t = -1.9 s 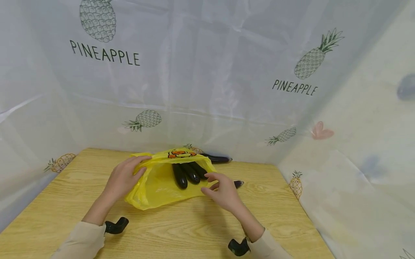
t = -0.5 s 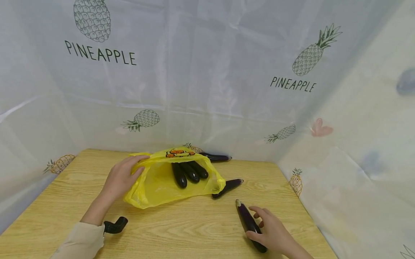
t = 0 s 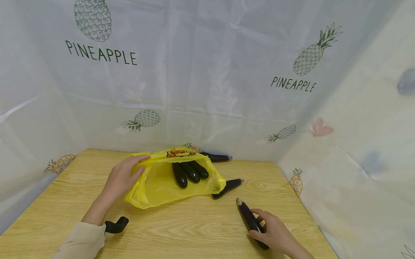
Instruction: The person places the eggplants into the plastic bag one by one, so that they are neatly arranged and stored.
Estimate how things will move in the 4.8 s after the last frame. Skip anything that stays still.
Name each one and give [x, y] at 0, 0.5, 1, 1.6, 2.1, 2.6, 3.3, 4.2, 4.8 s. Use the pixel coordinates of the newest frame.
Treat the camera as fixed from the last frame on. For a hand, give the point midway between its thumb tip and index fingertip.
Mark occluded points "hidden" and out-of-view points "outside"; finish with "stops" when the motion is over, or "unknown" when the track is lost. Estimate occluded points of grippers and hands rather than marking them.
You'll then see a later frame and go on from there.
dark purple eggplant: [252, 224] [251, 224] [248, 214] [235, 201] [218, 192] [202, 185] [189, 182] [180, 179] [174, 183]
right hand: [250, 225] [253, 227] [248, 217] [235, 205] [218, 195] [202, 188] [187, 183] [177, 180] [173, 187]

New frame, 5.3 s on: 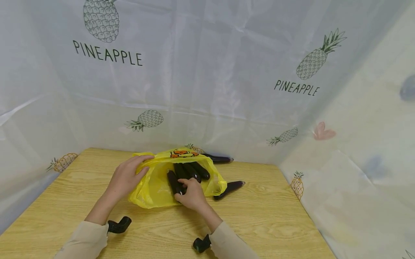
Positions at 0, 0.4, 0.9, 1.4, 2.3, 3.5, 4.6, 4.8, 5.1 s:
dark purple eggplant: [230, 189] [230, 189] [230, 189] [230, 189] [230, 189] [229, 189] [229, 192] [229, 194] [233, 197]
right hand: [176, 190] [175, 189] [172, 185] [173, 183] [175, 184] [227, 187] [224, 195] [224, 197] [229, 199]

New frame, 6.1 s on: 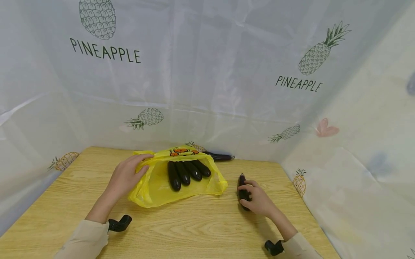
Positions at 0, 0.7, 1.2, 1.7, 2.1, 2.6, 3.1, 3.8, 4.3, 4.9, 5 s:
dark purple eggplant: [244, 192] [243, 190] [242, 189] [235, 181] [220, 181] [197, 183] [179, 179] [168, 176] [165, 177] stops
right hand: [241, 197] [247, 196] [248, 194] [239, 189] [223, 190] [200, 192] [182, 187] [169, 183] [167, 183] [164, 187] [164, 188]

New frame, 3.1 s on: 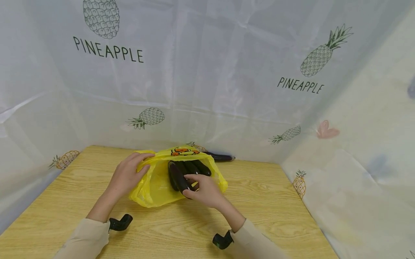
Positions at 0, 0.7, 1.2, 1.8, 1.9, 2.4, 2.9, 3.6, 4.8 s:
dark purple eggplant: [180, 179] [169, 176] [166, 177] stops
right hand: [183, 187] [170, 183] [167, 183] [165, 187] [164, 188] [165, 191] [165, 188] [165, 186] [220, 160]

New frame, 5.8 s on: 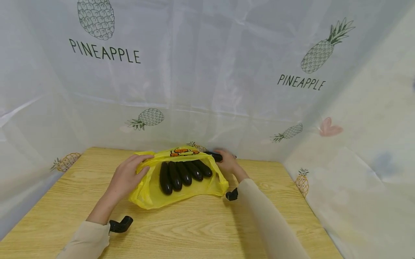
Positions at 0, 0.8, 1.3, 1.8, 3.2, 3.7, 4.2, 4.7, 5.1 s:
dark purple eggplant: [218, 157] [224, 162] [232, 168] [236, 170] [236, 168] [223, 172] [204, 179] [186, 182] [173, 181]
right hand: [215, 158] [223, 164] [229, 170] [233, 175] [244, 177] [232, 183] [213, 190] [193, 193] [178, 193]

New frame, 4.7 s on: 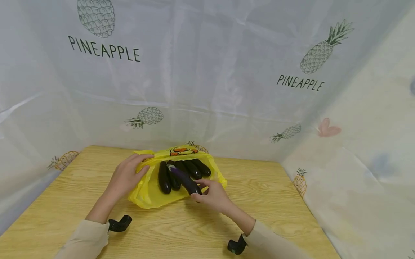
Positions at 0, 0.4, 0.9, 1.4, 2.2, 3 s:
dark purple eggplant: [185, 181] [172, 180] [162, 181] [159, 185] [157, 189] [155, 185]
right hand: [192, 192] [177, 191] [164, 191] [159, 193] [156, 197] [156, 191]

